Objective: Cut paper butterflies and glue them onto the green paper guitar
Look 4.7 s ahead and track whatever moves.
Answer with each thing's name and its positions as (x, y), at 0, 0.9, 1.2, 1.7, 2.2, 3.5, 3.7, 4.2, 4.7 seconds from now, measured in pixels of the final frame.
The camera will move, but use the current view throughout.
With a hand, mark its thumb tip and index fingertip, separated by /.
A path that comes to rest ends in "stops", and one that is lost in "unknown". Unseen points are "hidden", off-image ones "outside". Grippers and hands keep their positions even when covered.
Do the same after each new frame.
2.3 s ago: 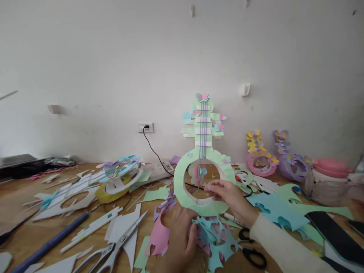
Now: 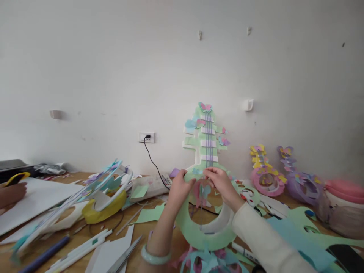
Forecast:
green paper guitar: (208, 166) (228, 170) stops
left hand: (193, 179)/(191, 178) (206, 189)/(201, 189) (206, 188)/(200, 192) stops
right hand: (203, 171)/(204, 174) (214, 184)/(214, 186) (214, 183)/(215, 186) (215, 185)/(215, 188) (214, 185)/(215, 188) (215, 184)/(209, 188) (215, 185)/(209, 187) (215, 185)/(212, 190) (215, 185)/(212, 191)

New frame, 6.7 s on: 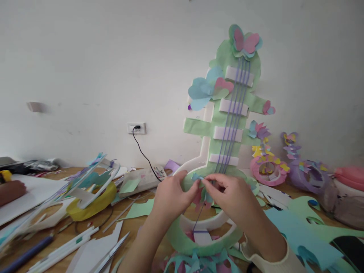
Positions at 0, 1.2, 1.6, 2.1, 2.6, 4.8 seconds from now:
green paper guitar: (223, 162) (225, 163) (220, 161) (208, 159) (198, 161) (198, 161)
left hand: (197, 181)/(189, 189) (198, 182)/(188, 191) (195, 180)/(190, 187) (181, 174)/(183, 174) (176, 170)/(174, 162) (208, 264)/(208, 261)
right hand: (204, 181)/(203, 186) (205, 182)/(206, 186) (212, 179)/(212, 182) (210, 176)/(208, 180) (210, 180)/(208, 184) unknown

